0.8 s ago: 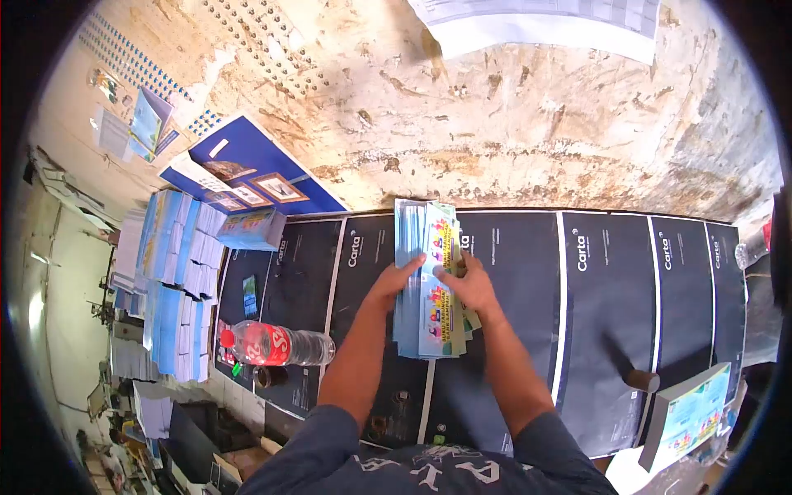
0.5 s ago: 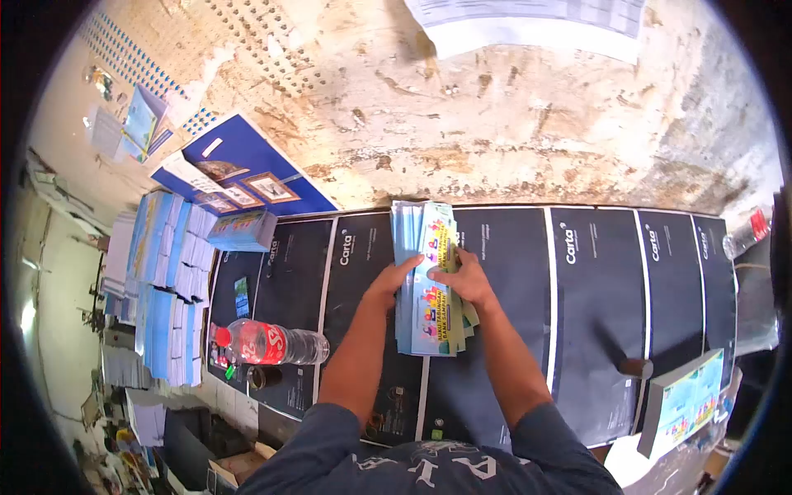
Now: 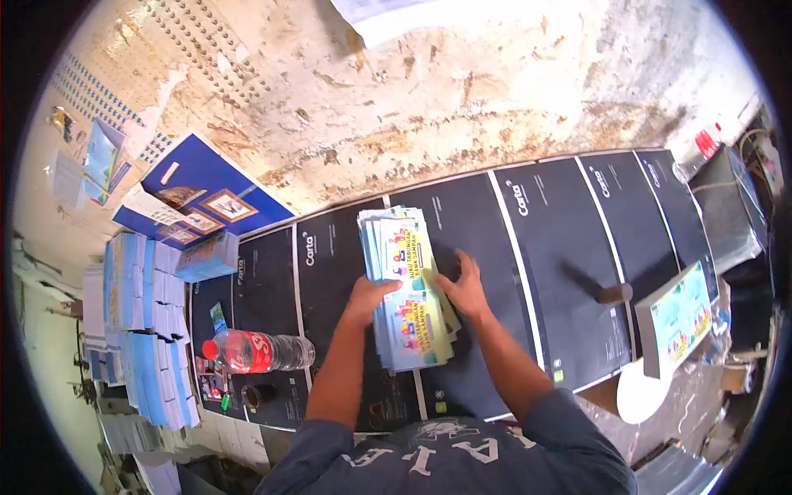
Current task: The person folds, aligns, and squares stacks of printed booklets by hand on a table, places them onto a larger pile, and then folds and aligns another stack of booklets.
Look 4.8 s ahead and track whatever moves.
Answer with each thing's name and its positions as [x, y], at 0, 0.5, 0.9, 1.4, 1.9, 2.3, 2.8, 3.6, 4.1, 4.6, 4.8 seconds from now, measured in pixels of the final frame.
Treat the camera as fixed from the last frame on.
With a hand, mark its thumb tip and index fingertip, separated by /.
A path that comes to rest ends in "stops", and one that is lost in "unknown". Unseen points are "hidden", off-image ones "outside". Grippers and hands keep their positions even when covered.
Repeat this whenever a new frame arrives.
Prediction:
stack of blue printed booklets: [405, 290] [403, 376] [393, 412] [399, 403] [391, 406] [384, 427] [391, 412] [392, 418] [392, 421] [394, 395] [375, 331]
left hand: [400, 286]/[401, 272] [401, 394]/[405, 355] [416, 424]/[418, 377] [418, 427]/[417, 378] [408, 414]/[408, 386] [351, 435]/[350, 398] [315, 409]/[336, 383] [346, 421]/[339, 389] [343, 450]/[336, 395] [344, 406]/[326, 379] [342, 368]/[323, 351]
right hand: [430, 280]/[447, 258] [421, 435]/[429, 404] [413, 438]/[425, 399] [430, 432]/[429, 387] [433, 413]/[432, 387] [441, 433]/[439, 395] [485, 407]/[477, 374] [454, 424]/[470, 383] [459, 456]/[473, 393] [475, 397]/[477, 371] [443, 313]/[446, 282]

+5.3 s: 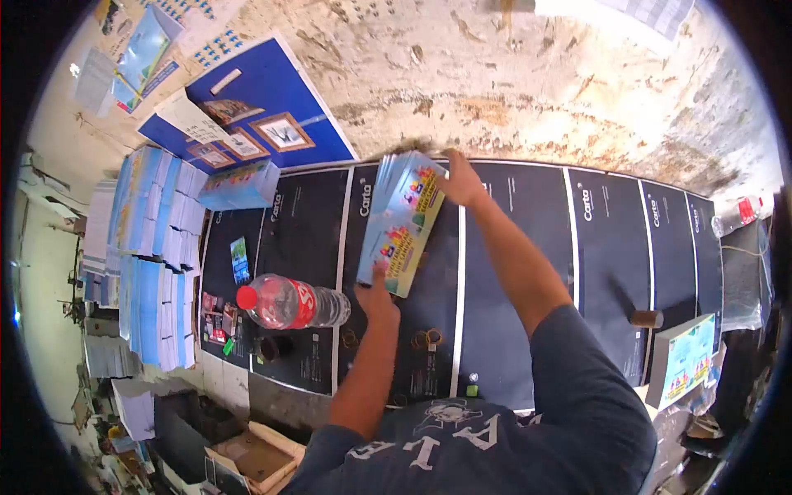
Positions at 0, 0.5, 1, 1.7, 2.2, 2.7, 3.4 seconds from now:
stack of blue printed booklets: [402, 223] [408, 220] [412, 228] [420, 224] [418, 216] [410, 213] [417, 219]
left hand: [385, 261]/[371, 267] [381, 254]/[370, 258] [389, 268]/[384, 272] [410, 233]/[383, 228] [431, 241]/[402, 213] [453, 245]/[428, 212] [499, 312]/[483, 268]
right hand: [435, 183]/[441, 155] [423, 272]/[428, 252] [437, 362]/[437, 352] [439, 296]/[467, 235] [443, 293]/[447, 230] [455, 271]/[472, 223] [569, 336]/[591, 320]

